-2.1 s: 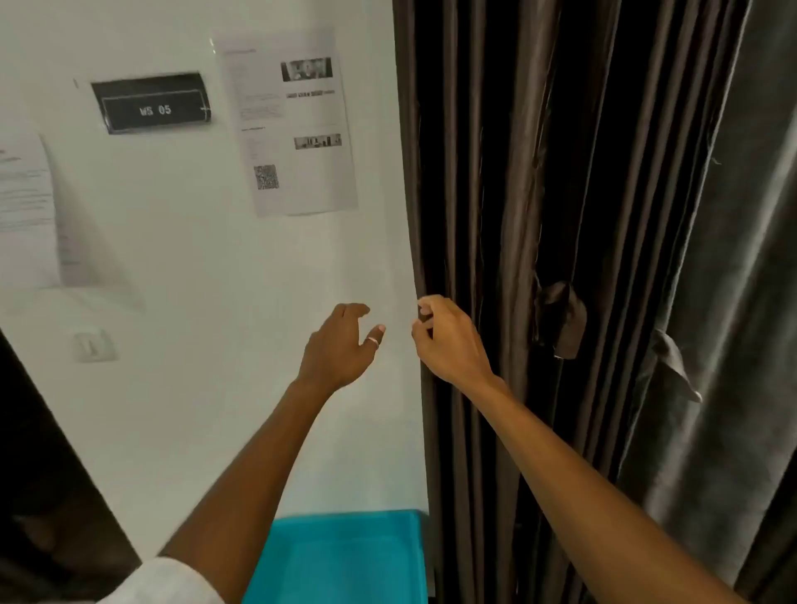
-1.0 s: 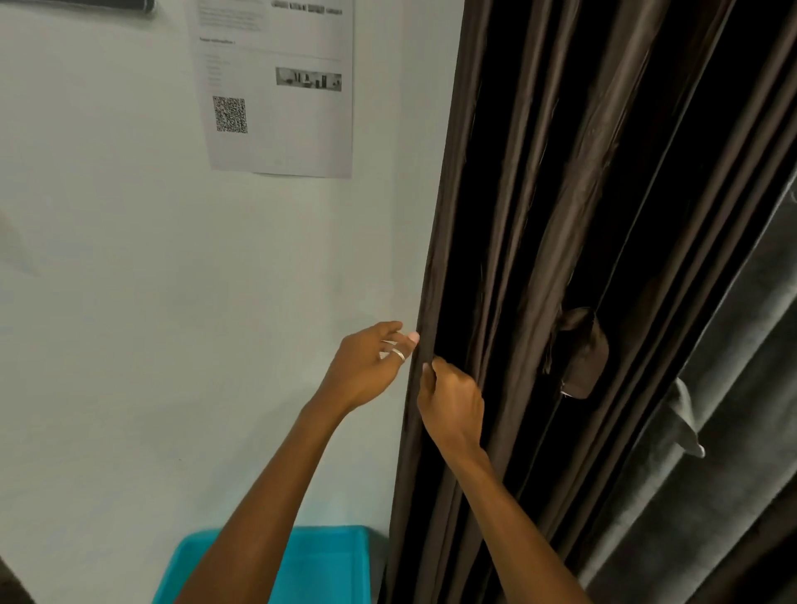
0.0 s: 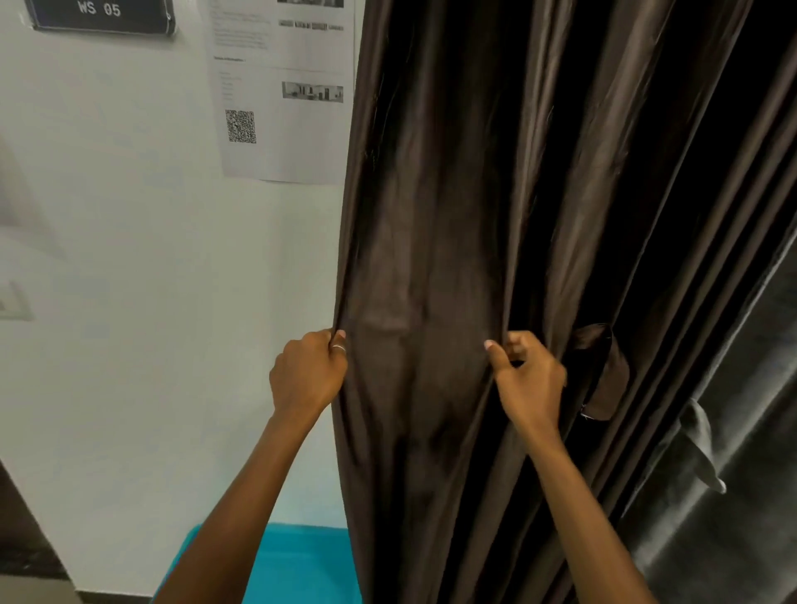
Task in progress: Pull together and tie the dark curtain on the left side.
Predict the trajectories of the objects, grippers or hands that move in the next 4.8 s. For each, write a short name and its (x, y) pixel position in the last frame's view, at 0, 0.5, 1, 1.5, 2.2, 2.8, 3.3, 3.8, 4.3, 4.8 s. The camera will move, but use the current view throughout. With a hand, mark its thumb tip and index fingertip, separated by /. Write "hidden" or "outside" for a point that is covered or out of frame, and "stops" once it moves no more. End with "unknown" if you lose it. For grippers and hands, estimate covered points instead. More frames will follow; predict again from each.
dark brown curtain: (448, 299) (471, 302) (481, 302) (479, 306) (457, 311) (474, 313) (485, 312) (488, 314) (483, 317) (472, 317)
left hand: (340, 328)/(333, 359) (383, 348)/(377, 381) (411, 353)/(419, 391) (402, 350)/(404, 388) (344, 338)/(342, 375) (413, 358)/(421, 385) (425, 347)/(423, 389) (414, 348)/(406, 392) (420, 356)/(412, 399) (461, 360)/(459, 399)
right hand: (490, 341)/(497, 344) (449, 381)/(454, 376) (408, 387)/(404, 391) (421, 388)/(416, 377) (550, 357)/(555, 359) (420, 383)/(421, 365) (421, 395)/(414, 396) (521, 354)/(578, 339) (532, 383)/(539, 374) (435, 398)/(442, 370)

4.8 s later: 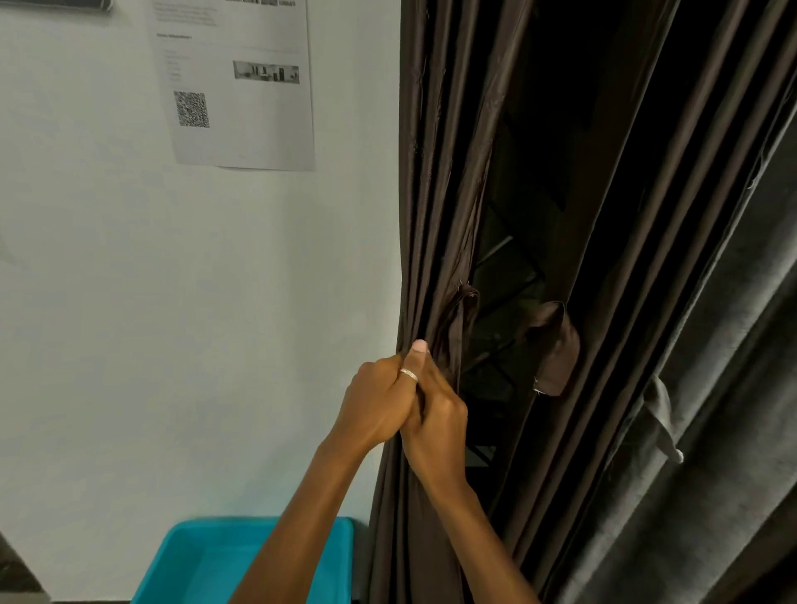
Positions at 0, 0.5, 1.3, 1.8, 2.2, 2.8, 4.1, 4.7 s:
dark brown curtain: (436, 299) (430, 292) (432, 286) (448, 280) (434, 275) stops
left hand: (424, 341)/(427, 380) (407, 341)/(396, 382) (419, 349)/(411, 317) (440, 345)/(439, 351) (413, 344)/(404, 332) (416, 339)/(409, 293) (410, 322)/(413, 306) (406, 326)/(410, 308)
right hand: (402, 381)/(409, 353) (442, 373)/(447, 340) (415, 315)/(438, 288) (430, 317)/(439, 290) (427, 318)/(426, 292) (426, 323)/(421, 300) (452, 300)/(456, 319) (458, 316)/(442, 314)

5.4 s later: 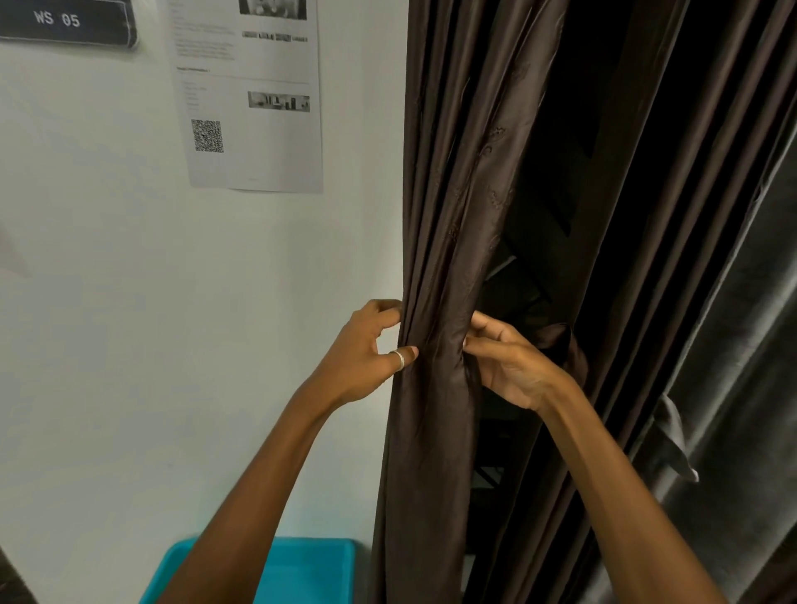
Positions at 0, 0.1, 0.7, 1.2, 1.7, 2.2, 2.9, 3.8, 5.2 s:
dark brown curtain: (441, 299) (436, 299) (432, 296) (434, 298) (426, 300) (424, 290) (428, 286) (404, 267) (412, 264)
brown fabric tie strap: hidden hidden hidden hidden hidden (422, 331) (421, 313) hidden (416, 305)
left hand: (415, 347)/(408, 309) (413, 348)/(410, 314) (412, 346)/(405, 304) (414, 343)/(414, 302) (404, 334)/(394, 303) (404, 301)/(420, 319) (419, 310)/(428, 331) (430, 301)/(430, 299) (393, 329)/(417, 294)
right hand: (451, 340)/(433, 314) (445, 339)/(431, 322) (443, 338)/(428, 323) (442, 337)/(428, 318) (455, 312)/(458, 310) (459, 324)/(442, 305) (414, 347)/(446, 311) (389, 337)/(386, 330) (410, 272)/(430, 267)

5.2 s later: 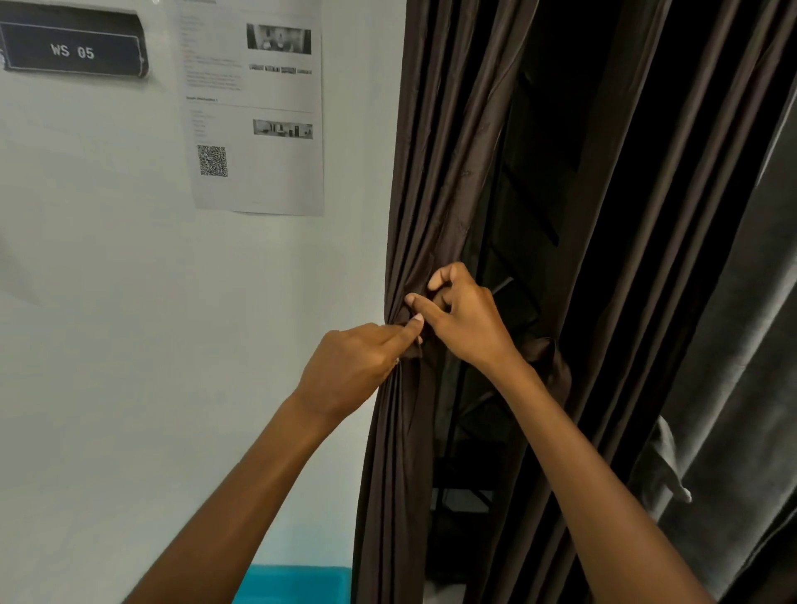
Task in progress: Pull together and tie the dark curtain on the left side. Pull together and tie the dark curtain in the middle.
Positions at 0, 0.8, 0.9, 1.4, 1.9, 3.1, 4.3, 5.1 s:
dark brown curtain: (411, 286) (415, 284) (415, 285) (421, 284) (420, 291) (440, 308) (432, 301) (432, 301)
brown fabric tie strap: (415, 326) (428, 320) (428, 321) (421, 333) (413, 325) (428, 340) (420, 318) (420, 318)
left hand: (392, 350)/(416, 316) (428, 340)/(413, 346) (431, 337)/(414, 347) (426, 325)/(406, 335) (426, 327)/(416, 341) (393, 335)/(390, 328) (378, 382)/(388, 381) (553, 398)/(561, 397)
right hand: (409, 294)/(429, 290) (435, 272)/(441, 290) (437, 273)/(441, 291) (426, 354)/(425, 331) (428, 351)/(430, 326) (461, 344)/(462, 351) (466, 368)/(467, 378) (601, 344)/(599, 330)

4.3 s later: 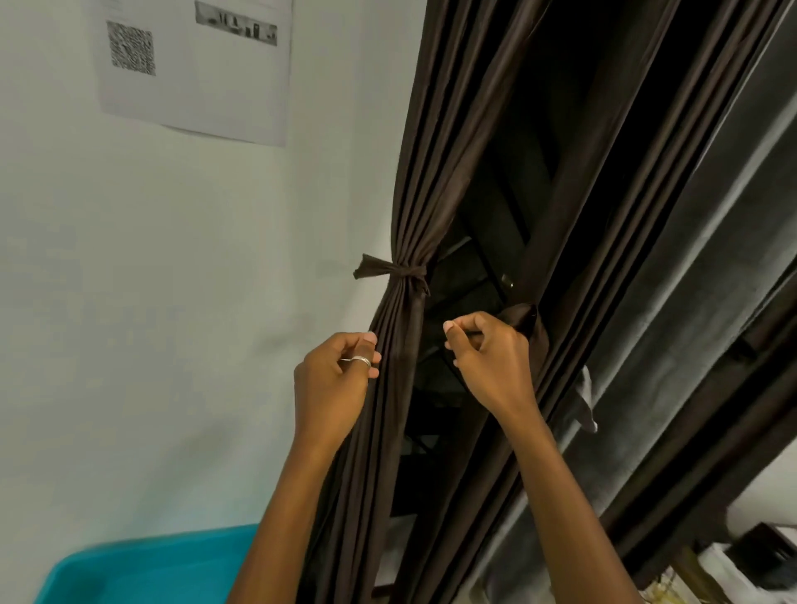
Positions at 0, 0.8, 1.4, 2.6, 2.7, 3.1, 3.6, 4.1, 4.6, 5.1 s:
dark brown curtain: (575, 293) (575, 293) (573, 281) (540, 289) (533, 291) (553, 282) (584, 285) (566, 289) (553, 289) (588, 290)
left hand: (364, 337)/(376, 336) (526, 349)/(532, 347) (525, 327)/(528, 323) (473, 305)/(455, 292) (460, 299)/(442, 289) (487, 315)/(479, 314) (542, 325)/(524, 313) (513, 306)/(504, 315) (486, 296)/(478, 306) (543, 318)/(535, 326)
right hand: (450, 322)/(450, 332) (566, 300)/(562, 288) (522, 310)/(512, 306) (573, 317)/(584, 328) (588, 316)/(608, 334) (562, 337)/(563, 337) (529, 335)/(523, 345) (594, 323)/(607, 311) (611, 317)/(623, 337) (551, 330)/(550, 321)

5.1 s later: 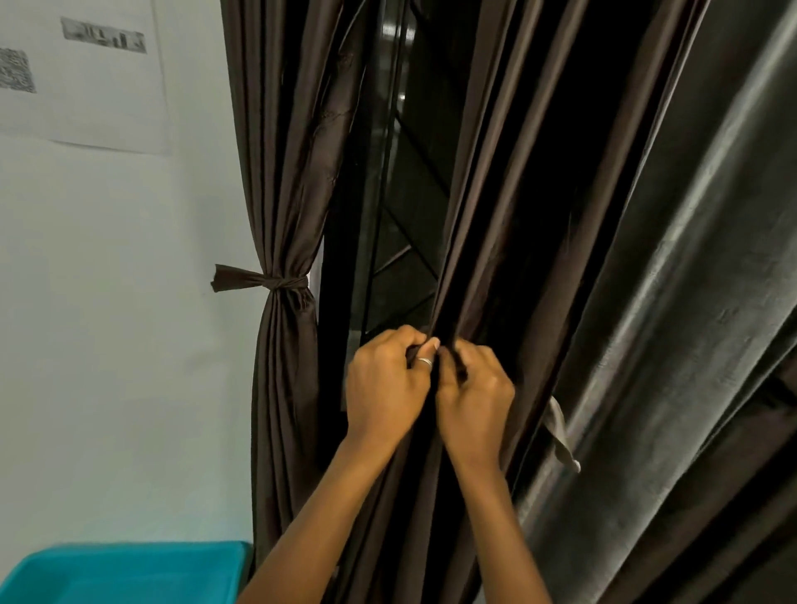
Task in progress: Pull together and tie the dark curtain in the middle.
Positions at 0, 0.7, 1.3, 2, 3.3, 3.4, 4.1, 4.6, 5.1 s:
dark brown curtain: (504, 305) (503, 310) (495, 308) (507, 316) (517, 314) (524, 314) (485, 313) (475, 306) (468, 305)
left hand: (430, 337)/(423, 347) (446, 327)/(428, 334) (426, 328)/(419, 338) (445, 339)/(439, 346) (432, 329)/(418, 356) (424, 327)/(411, 354) (454, 345)/(447, 369) (448, 342)/(416, 372) (424, 353)/(414, 375)
right hand: (447, 353)/(446, 342) (424, 359)/(417, 363) (513, 346)/(548, 338) (463, 374)/(464, 355) (587, 360)/(599, 386) (619, 367)/(619, 389) (440, 371)/(440, 344) (485, 350)/(516, 321) (485, 340)/(478, 308)

